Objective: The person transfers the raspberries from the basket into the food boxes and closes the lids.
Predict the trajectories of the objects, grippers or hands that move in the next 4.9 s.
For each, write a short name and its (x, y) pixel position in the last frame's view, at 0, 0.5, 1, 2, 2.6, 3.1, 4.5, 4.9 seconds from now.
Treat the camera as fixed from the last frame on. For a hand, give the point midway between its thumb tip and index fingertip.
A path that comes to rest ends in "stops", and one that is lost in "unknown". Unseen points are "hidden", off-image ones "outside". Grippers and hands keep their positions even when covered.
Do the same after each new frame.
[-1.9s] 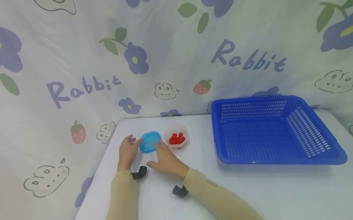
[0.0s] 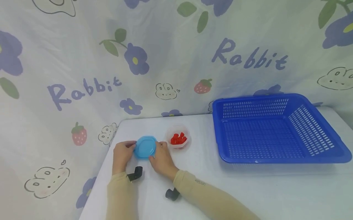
translucent blue food box lid: (146, 147) (142, 147) (145, 143) (165, 136) (175, 134) stops
left hand: (128, 144) (123, 143) (125, 138) (147, 133) (157, 130) (160, 130) (166, 132) unknown
right hand: (146, 150) (143, 147) (148, 139) (169, 131) (178, 129) (181, 129) (172, 133) unknown

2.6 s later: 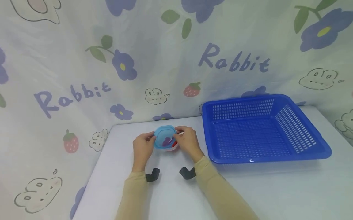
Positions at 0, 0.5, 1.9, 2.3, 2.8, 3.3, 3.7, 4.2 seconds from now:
left hand: (148, 134) (151, 134) (157, 135) unknown
right hand: (169, 132) (172, 132) (163, 136) unknown

